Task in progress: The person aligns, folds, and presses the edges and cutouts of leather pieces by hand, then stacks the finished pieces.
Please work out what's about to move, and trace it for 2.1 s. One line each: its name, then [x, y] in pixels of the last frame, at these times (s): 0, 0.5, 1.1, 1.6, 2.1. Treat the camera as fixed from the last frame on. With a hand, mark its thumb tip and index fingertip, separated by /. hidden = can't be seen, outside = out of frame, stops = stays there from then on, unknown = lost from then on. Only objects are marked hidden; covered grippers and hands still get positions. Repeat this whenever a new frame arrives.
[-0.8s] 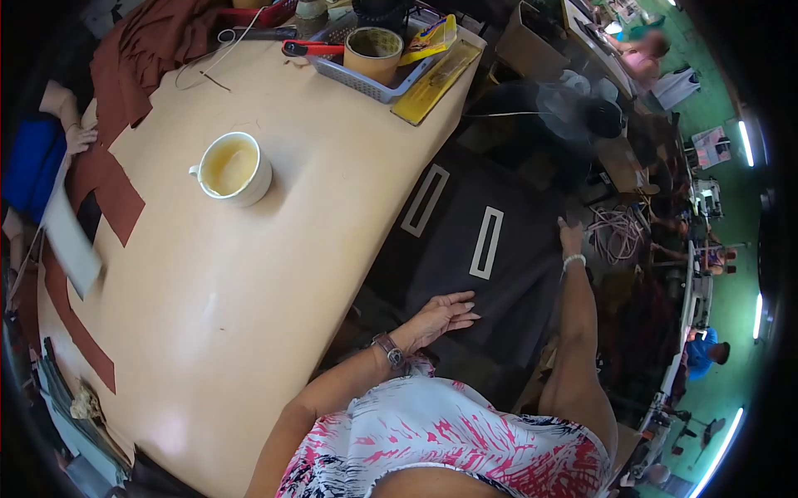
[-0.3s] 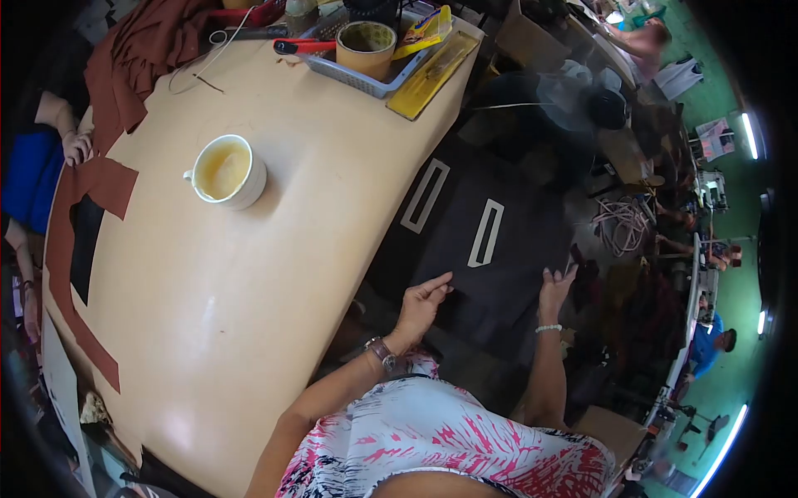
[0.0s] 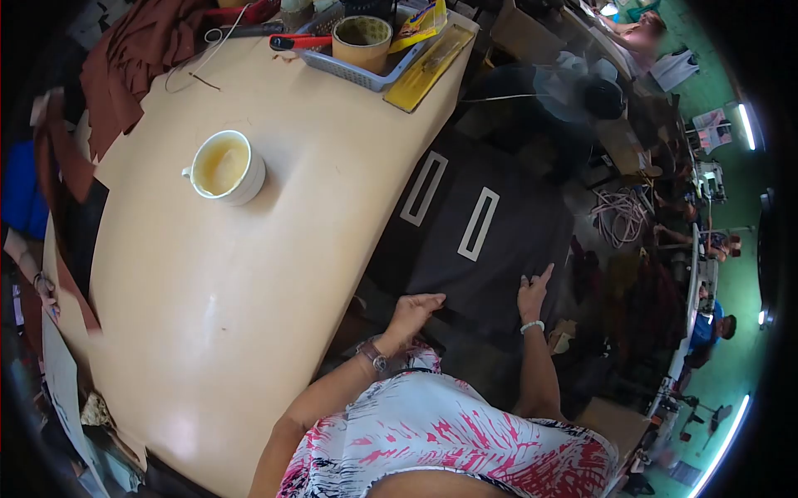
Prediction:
dark leather piece with white-edged rectangular cutouts: [471, 237] [471, 245] [459, 249] stops
left hand: [438, 299]/[442, 291] [424, 295]/[426, 288] [426, 292]/[427, 287] [408, 293]/[406, 282] [211, 398]/[193, 374]
right hand: [525, 277]/[553, 263] [529, 284]/[558, 260] [457, 201]/[471, 164] [455, 187]/[479, 167] [233, 334]/[204, 302]

